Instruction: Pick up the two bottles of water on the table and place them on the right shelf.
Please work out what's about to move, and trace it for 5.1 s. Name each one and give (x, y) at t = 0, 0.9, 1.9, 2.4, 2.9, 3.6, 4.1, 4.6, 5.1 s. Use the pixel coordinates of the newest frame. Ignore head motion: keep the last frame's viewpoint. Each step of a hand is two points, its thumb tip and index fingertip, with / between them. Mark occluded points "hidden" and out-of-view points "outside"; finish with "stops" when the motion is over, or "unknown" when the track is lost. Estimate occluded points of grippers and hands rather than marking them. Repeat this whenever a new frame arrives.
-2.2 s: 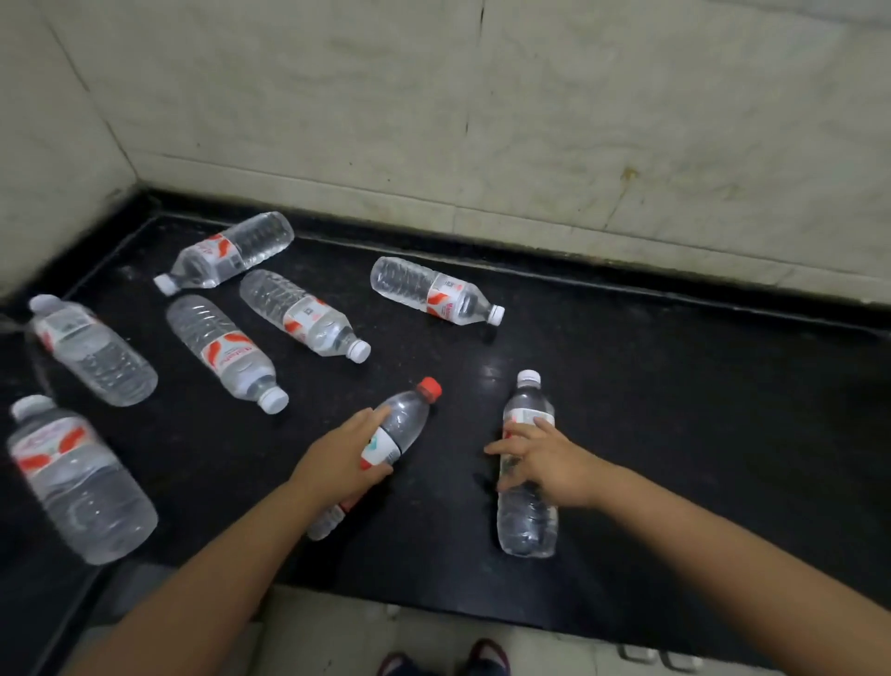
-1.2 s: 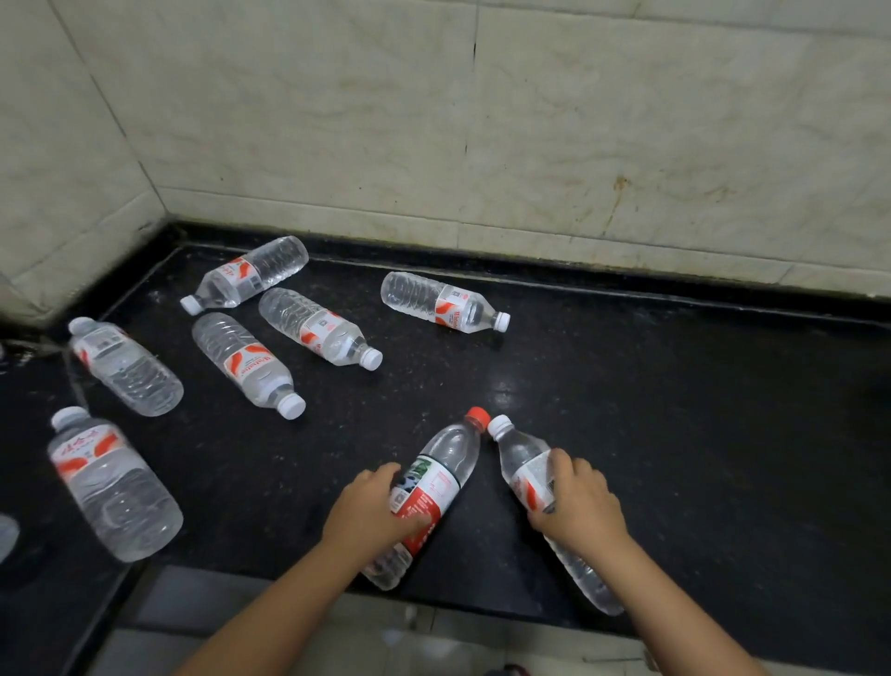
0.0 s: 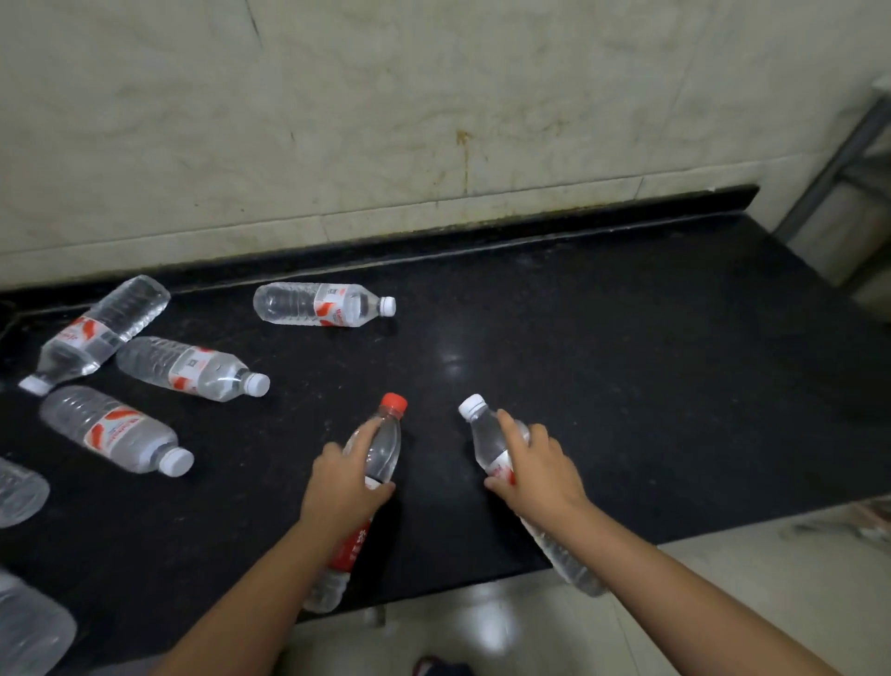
red-capped water bottle: (356, 499) outside outside outside outside outside outside outside outside
white-capped water bottle: (529, 495) outside outside outside outside outside outside outside outside
left hand: (395, 479)/(378, 406) outside outside outside outside outside outside outside outside
right hand: (484, 469)/(496, 400) outside outside outside outside outside outside outside outside

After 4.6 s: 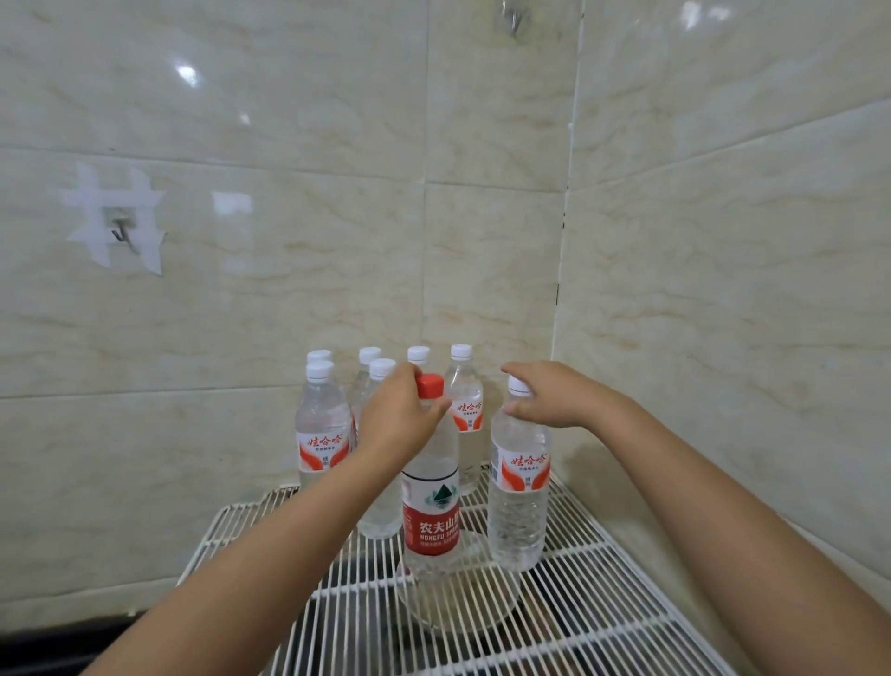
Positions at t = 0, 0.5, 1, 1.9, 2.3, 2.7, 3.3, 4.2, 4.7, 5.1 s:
red-capped water bottle: (432, 485) (444, 450) (429, 451) hidden hidden hidden hidden hidden hidden hidden
white-capped water bottle: (519, 474) (503, 450) (478, 441) hidden hidden hidden hidden hidden hidden hidden
left hand: (449, 391)/(423, 376) (454, 373)/(447, 378) (440, 374)/(429, 378) outside unknown
right hand: (502, 400)/(497, 361) (484, 376)/(488, 357) (459, 372)/(457, 346) outside unknown

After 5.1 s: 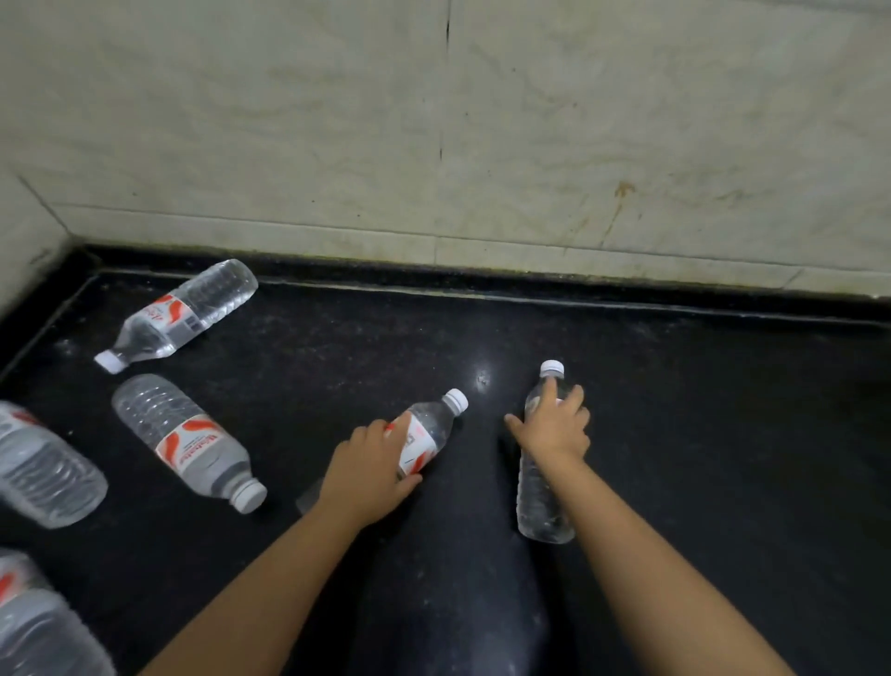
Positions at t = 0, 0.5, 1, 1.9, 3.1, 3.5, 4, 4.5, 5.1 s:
white-capped water bottle: (390, 453) (395, 484) (426, 483) hidden outside outside outside outside outside
white-capped water bottle: (546, 454) (555, 508) (594, 530) outside outside outside outside outside outside
left hand: (421, 466)/(408, 402) (426, 474)/(407, 407) (471, 471)/(455, 401) unknown
right hand: (508, 421)/(549, 376) (504, 500)/(506, 436) (554, 498)/(570, 430) unknown

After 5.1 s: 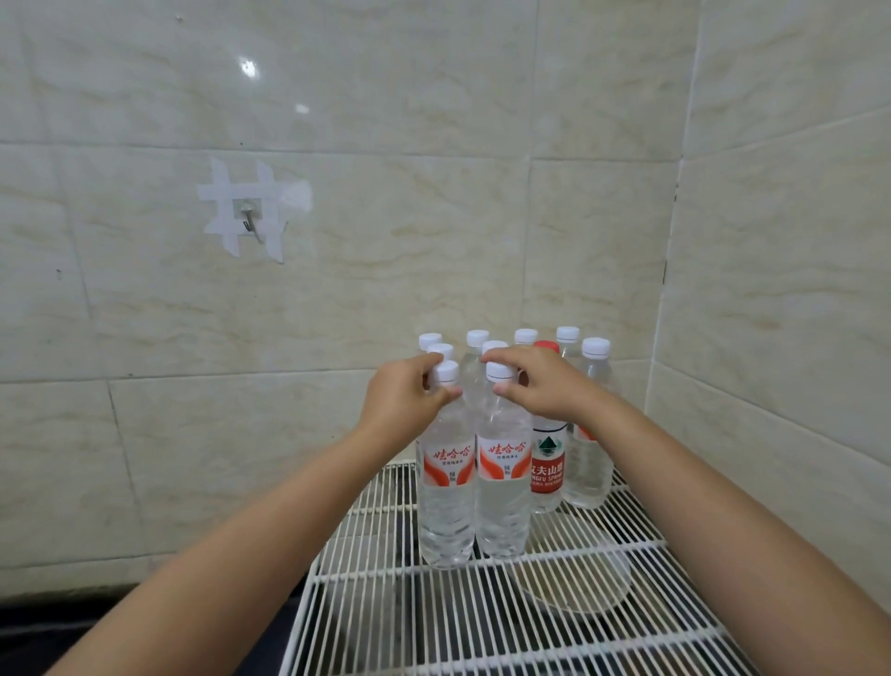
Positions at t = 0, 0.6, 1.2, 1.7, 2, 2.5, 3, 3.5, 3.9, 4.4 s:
left hand: (458, 385)/(440, 354) (464, 384)/(440, 344) outside/(26, 468) unknown
right hand: (492, 385)/(475, 359) (489, 389)/(484, 339) (165, 498)/(199, 483) unknown

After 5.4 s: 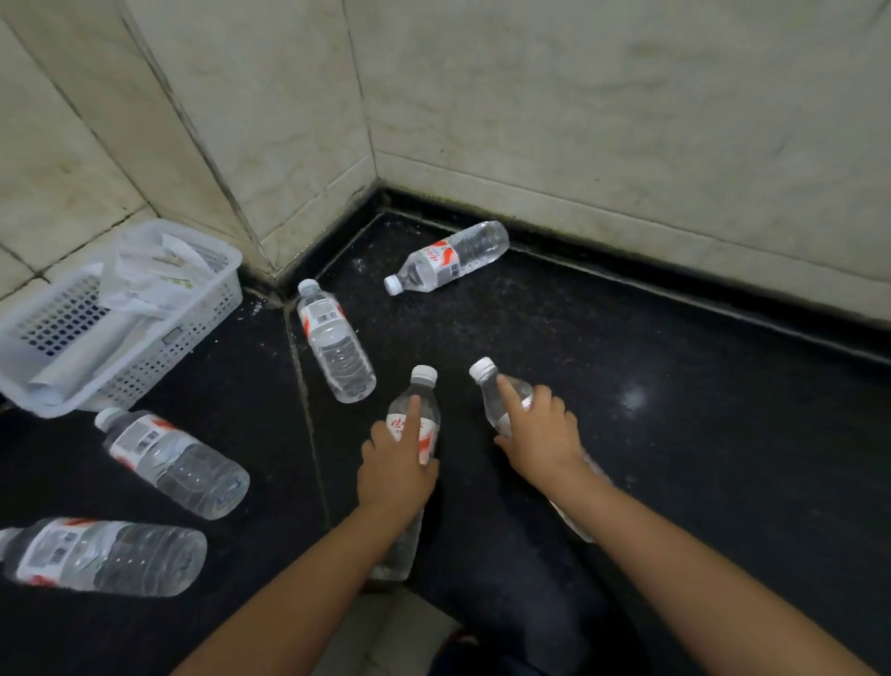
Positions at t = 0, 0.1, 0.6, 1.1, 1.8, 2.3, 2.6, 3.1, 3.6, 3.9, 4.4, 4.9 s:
white-capped water bottle: (406, 471) (449, 443) (805, 432) outside hidden hidden hidden hidden hidden hidden hidden hidden
white-capped water bottle: (540, 446) (573, 439) outside hidden hidden hidden hidden hidden hidden hidden hidden hidden
left hand: (438, 454)/(411, 388) (481, 432)/(461, 363) (876, 445)/outside unknown
right hand: (493, 429)/(501, 366) (533, 414)/(552, 351) outside unknown

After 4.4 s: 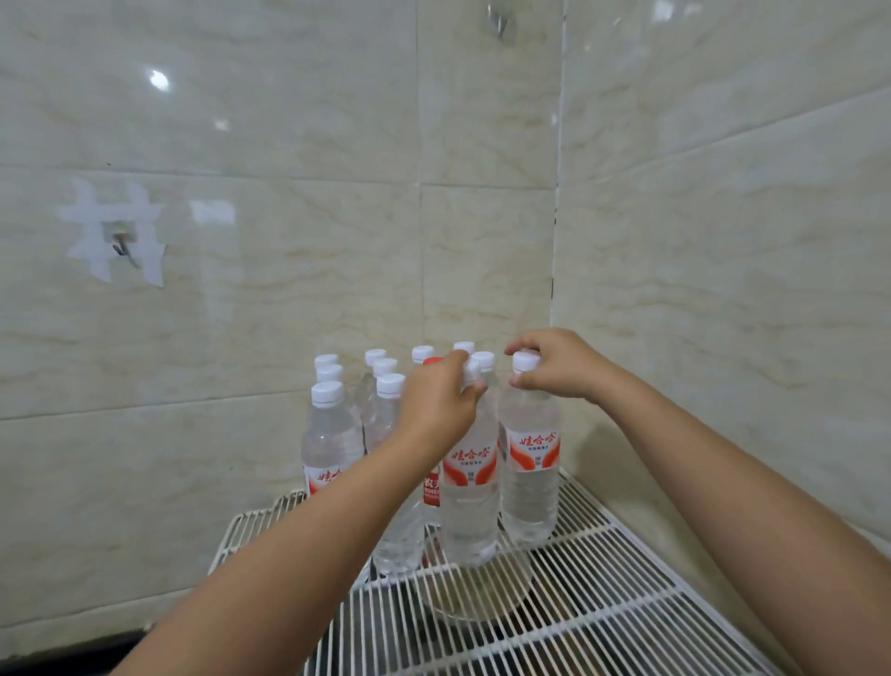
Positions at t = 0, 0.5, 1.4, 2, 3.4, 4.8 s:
white-capped water bottle: (469, 464) (450, 468) (439, 478) hidden hidden hidden
white-capped water bottle: (530, 449) (501, 457) (491, 470) hidden hidden hidden
left hand: (481, 374)/(464, 354) (458, 382)/(445, 363) (27, 537)/(20, 494) unknown
right hand: (507, 375)/(501, 347) (479, 388)/(471, 367) (118, 504)/(142, 468) unknown

